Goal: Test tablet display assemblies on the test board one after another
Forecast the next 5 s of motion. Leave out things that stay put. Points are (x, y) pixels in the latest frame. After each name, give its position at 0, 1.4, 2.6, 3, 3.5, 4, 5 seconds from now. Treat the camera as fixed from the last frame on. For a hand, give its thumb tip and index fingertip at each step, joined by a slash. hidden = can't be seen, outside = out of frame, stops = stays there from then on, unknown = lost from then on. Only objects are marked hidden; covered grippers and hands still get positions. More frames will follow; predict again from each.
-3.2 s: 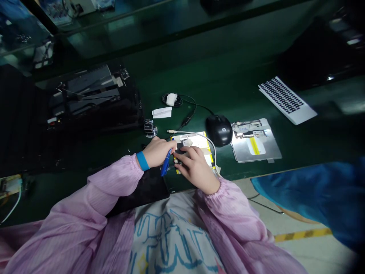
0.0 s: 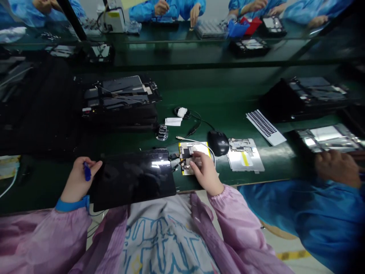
black tablet display assembly: (134, 179) (135, 180) (126, 190) (127, 184) (132, 181) (135, 180) (137, 177)
blue pen: (87, 170) (90, 163) (75, 173) (79, 169) (83, 167) (81, 167) (84, 162)
clear protective film: hidden hidden hidden (127, 183) (179, 205) (127, 205) (180, 156)
left hand: (101, 160)/(92, 161) (105, 155)/(100, 156) (73, 159)/(96, 159) (75, 157)/(95, 158) (85, 153)/(97, 158) (83, 154)/(98, 156) (85, 147)/(99, 154)
right hand: (189, 162)/(191, 152) (144, 200)/(141, 183) (98, 160)/(98, 159) (132, 171)/(133, 172) (197, 155)/(197, 156) (156, 215)/(146, 210) (215, 122)/(199, 124)

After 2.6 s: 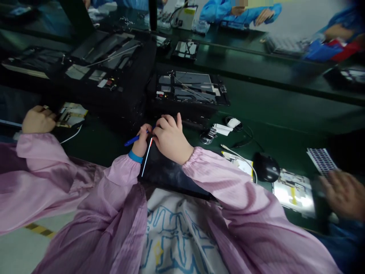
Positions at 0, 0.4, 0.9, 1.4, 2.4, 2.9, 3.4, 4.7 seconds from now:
black tablet display assembly: (174, 171) (178, 166) (180, 166) stops
blue pen: (136, 139) (140, 137) (143, 136) (143, 136) (146, 132) stops
clear protective film: hidden (183, 165) (243, 206) (189, 184) (239, 160) (234, 156) (244, 166) (183, 165)
left hand: (143, 125)/(151, 133) (146, 125)/(151, 133) (152, 125)/(152, 133) (152, 124)/(154, 131) (153, 119)/(156, 130) (153, 122)/(153, 131) (159, 129)/(154, 133) (157, 130)/(155, 132)
right hand: (155, 135)/(153, 135) (193, 156)/(192, 158) (289, 165)/(291, 166) (216, 205)/(217, 197) (312, 138)/(285, 135) (292, 137)/(271, 132) (291, 156)/(265, 144) (167, 180)/(167, 161)

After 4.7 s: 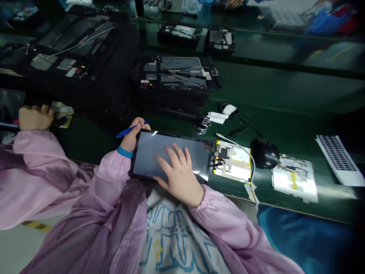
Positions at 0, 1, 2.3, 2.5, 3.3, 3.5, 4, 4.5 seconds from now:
black tablet display assembly: (172, 158) (172, 158) (172, 157) (173, 156) (175, 153) (176, 153) (174, 157) (171, 168)
blue pen: (131, 129) (131, 129) (131, 127) (132, 128) (143, 124) (143, 124) (136, 128) (129, 137)
white USB cable: (244, 150) (244, 150) (244, 150) (264, 151) (292, 151) (288, 151) (270, 151) (247, 170)
left hand: (141, 123)/(142, 126) (139, 120)/(143, 125) (141, 119)/(144, 124) (141, 120)/(143, 124) (152, 118)/(148, 121) (153, 119)/(148, 121) (149, 123)/(144, 124) (137, 132)/(140, 133)
right hand: (157, 175)/(154, 155) (204, 182)/(209, 155) (219, 146)/(219, 136) (220, 134)/(220, 134) (221, 162)/(220, 162) (221, 161)/(218, 162) (215, 164)/(214, 164) (213, 174)/(208, 174)

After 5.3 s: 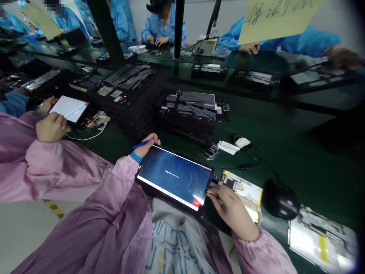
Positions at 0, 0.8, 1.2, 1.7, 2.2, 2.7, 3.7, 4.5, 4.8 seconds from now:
black tablet display assembly: (173, 177) (176, 173) (174, 171) (174, 169) (175, 166) (174, 167) (175, 168) (176, 170) (174, 171)
blue pen: (144, 143) (146, 141) (148, 138) (150, 136) (155, 133) (151, 134) (153, 135) (152, 137) (149, 138)
white USB cable: (249, 199) (246, 198) (247, 194) (250, 194) (265, 190) (252, 183) stops
black mouse cable with adapter: (246, 166) (246, 166) (246, 166) (246, 166) (246, 166) (252, 161) (252, 164) (248, 164) (247, 165)
left hand: (153, 140)/(154, 141) (153, 138)/(155, 140) (155, 135)/(157, 137) (157, 132)/(158, 135) (160, 130)/(160, 134) (156, 132)/(158, 135) (157, 132)/(160, 135) (159, 135)/(159, 137) (156, 135)/(157, 138)
right hand: (209, 194)/(209, 194) (213, 193)/(210, 192) (214, 191)/(209, 188) (215, 190)/(211, 186) (234, 173)/(233, 164) (213, 157)/(209, 156) (215, 190)/(216, 184) (213, 189)/(209, 190) (211, 191)/(208, 188)

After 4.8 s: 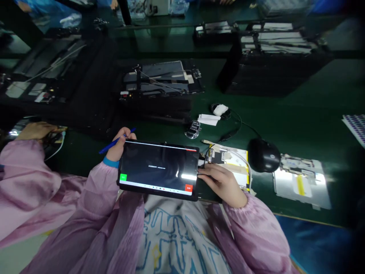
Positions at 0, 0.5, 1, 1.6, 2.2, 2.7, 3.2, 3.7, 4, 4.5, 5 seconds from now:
left hand: (123, 136)/(129, 137) (120, 136)/(128, 138) (124, 136)/(129, 138) (123, 136)/(129, 139) (125, 132)/(130, 139) (118, 134)/(127, 137) (113, 132)/(126, 136) (123, 127)/(129, 135) stops
right hand: (202, 176)/(198, 173) (199, 176)/(196, 175) (228, 145)/(231, 138) (130, 207)/(122, 185) (166, 182)/(171, 156) (214, 149)/(209, 143) (208, 151)/(200, 148) (203, 154)/(200, 146) stops

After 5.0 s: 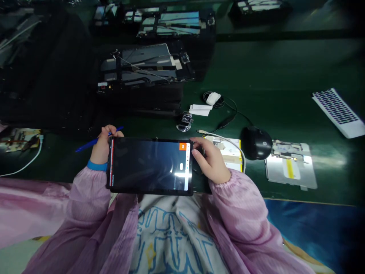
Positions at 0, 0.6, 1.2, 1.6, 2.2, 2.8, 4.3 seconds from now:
left hand: (102, 126)/(114, 134) (101, 126)/(114, 134) (103, 127)/(113, 133) (103, 126)/(112, 132) (101, 127)/(112, 133) (101, 126)/(112, 134) (115, 143)/(109, 138)
right hand: (193, 151)/(189, 141) (188, 167)/(193, 142) (213, 151)/(226, 134) (211, 152)/(214, 138) (205, 161)/(200, 151) (206, 162)/(205, 154) (209, 154)/(207, 148)

